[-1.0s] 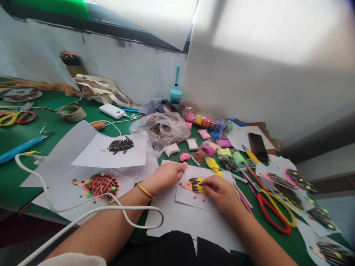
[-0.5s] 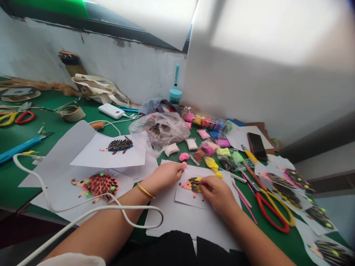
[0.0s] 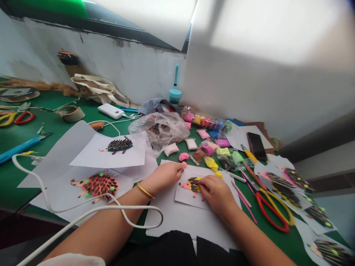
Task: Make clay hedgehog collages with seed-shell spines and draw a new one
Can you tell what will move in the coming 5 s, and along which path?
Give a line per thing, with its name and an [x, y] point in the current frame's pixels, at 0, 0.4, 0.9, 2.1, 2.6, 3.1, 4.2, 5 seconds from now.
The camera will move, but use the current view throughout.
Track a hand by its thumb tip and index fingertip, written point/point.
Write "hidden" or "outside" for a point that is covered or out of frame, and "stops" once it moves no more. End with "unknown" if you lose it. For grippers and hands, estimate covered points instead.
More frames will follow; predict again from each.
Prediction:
left hand: [184, 170]/[184, 173] [184, 170]/[184, 173] [184, 170]/[184, 173] [195, 165]/[195, 183] [199, 173]/[192, 182] [188, 160]/[187, 166] stops
right hand: [201, 184]/[198, 186] [201, 184]/[197, 185] [202, 185]/[199, 183] [198, 177]/[195, 176] [199, 181]/[195, 180] [208, 185]/[206, 185] [204, 187]/[204, 190] [204, 189]/[200, 188]

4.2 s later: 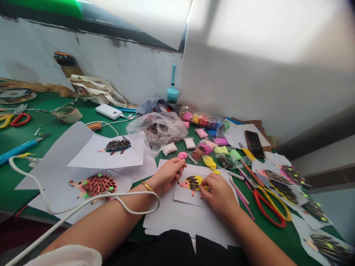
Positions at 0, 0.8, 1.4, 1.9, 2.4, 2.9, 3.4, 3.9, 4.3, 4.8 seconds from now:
handful of sunflower seeds: hidden hidden hidden [182, 179] [182, 179] [178, 170] stops
dark sunflower seed: hidden hidden hidden hidden [203, 169] [198, 177] stops
left hand: [187, 159]/[186, 166] [187, 159]/[186, 166] [187, 159]/[186, 165] [186, 158]/[194, 176] [189, 162]/[194, 174] [184, 161]/[185, 164] stops
right hand: [202, 185]/[202, 189] [202, 188]/[198, 187] [202, 187]/[197, 187] [199, 178]/[192, 175] [204, 172]/[200, 168] [201, 176]/[200, 178] [200, 175]/[199, 178] [200, 175]/[199, 178] [202, 177]/[197, 174] [199, 176]/[196, 178]

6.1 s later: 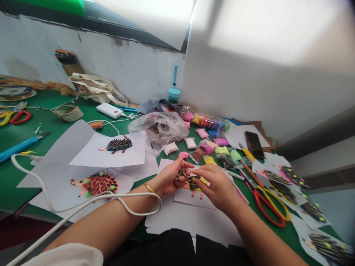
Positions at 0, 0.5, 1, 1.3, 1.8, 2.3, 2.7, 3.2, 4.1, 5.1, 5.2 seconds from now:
dark sunflower seed: hidden [198, 168] [202, 174] [203, 177] [200, 181] [199, 181] [198, 182] hidden hidden hidden hidden
dark sunflower seed: hidden hidden hidden hidden hidden hidden hidden hidden [205, 177] [201, 183] [201, 183]
left hand: [183, 154]/[192, 167] [192, 163]/[195, 170] [182, 172]/[186, 168] [182, 175]/[184, 171] [182, 174]/[184, 172] [182, 175]/[184, 172] [182, 174]/[184, 172] [188, 170]/[187, 167] [190, 163]/[192, 168] [189, 163]/[188, 167] [190, 163]/[188, 167]
right hand: [196, 178]/[191, 173] [202, 169]/[198, 169] [206, 177]/[200, 174] [206, 178]/[203, 176] [204, 181]/[201, 181] [202, 180]/[200, 182] [201, 180]/[198, 182] [205, 179]/[201, 179] [209, 177]/[207, 179] [204, 184]/[200, 185] [204, 184]/[200, 185]

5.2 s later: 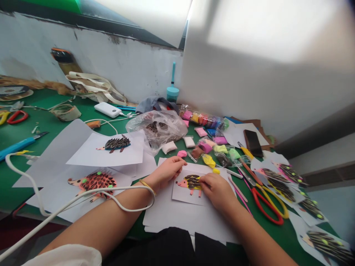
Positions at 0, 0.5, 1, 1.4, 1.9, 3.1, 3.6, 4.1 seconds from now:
handful of sunflower seeds: hidden hidden [181, 176] [182, 184] hidden hidden [182, 178] [184, 180]
left hand: [188, 161]/[186, 165] [185, 161]/[187, 164] [187, 156]/[195, 171] [190, 161]/[192, 186] [183, 154]/[184, 161] [182, 154]/[184, 161] [186, 157]/[198, 175] [190, 162]/[198, 183]
right hand: [202, 182]/[198, 183] [202, 182]/[199, 183] [202, 180]/[197, 179] [190, 179]/[184, 179] [205, 187]/[203, 189] [201, 188]/[201, 189] [198, 180]/[192, 178] [196, 176]/[196, 181]

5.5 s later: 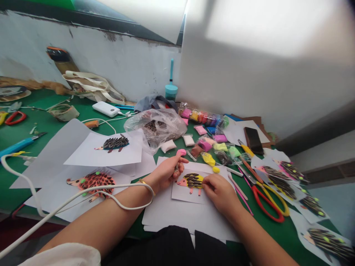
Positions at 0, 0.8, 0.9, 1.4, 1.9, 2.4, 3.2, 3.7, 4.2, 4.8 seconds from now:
handful of sunflower seeds: [177, 168] [177, 174] [178, 177] [179, 183] [180, 176] [177, 167] [177, 167] [175, 169] [177, 170] [170, 167]
dark sunflower seed: hidden hidden hidden hidden [201, 173] [203, 185] [201, 186] hidden hidden hidden
left hand: [182, 152]/[188, 162] [182, 152]/[194, 167] [183, 154]/[198, 171] [184, 158]/[194, 189] [187, 160]/[194, 171] [182, 154]/[186, 162] [182, 154]/[186, 162] [179, 153]/[185, 159] [173, 151]/[187, 157] [171, 151]/[179, 155]
right hand: [205, 184]/[204, 187] [206, 180]/[202, 179] [200, 179]/[194, 177] [186, 180]/[185, 182] [205, 173]/[203, 175] [207, 185]/[205, 186] [205, 186]/[204, 188] [209, 181]/[207, 180] [191, 168]/[186, 166] [208, 168]/[207, 169]

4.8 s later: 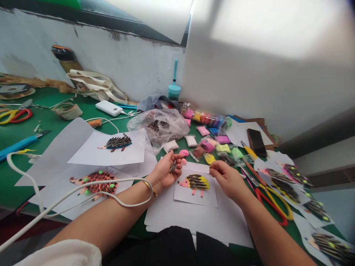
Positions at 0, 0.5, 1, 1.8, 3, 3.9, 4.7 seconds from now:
dark sunflower seed: [210, 168] [207, 173] [203, 176] [202, 176] hidden hidden hidden
dark sunflower seed: hidden hidden hidden hidden hidden [210, 176] [202, 175]
left hand: [174, 151]/[182, 156] [175, 152]/[182, 156] [176, 152]/[182, 157] [177, 152]/[183, 157] [177, 150]/[190, 156] [173, 150]/[184, 155] [197, 177]/[199, 180]
right hand: [212, 169]/[210, 170] [210, 174]/[209, 175] [207, 175]/[204, 177] [206, 175]/[204, 178] [190, 172]/[185, 170] [216, 174]/[212, 174] [209, 177]/[207, 181]

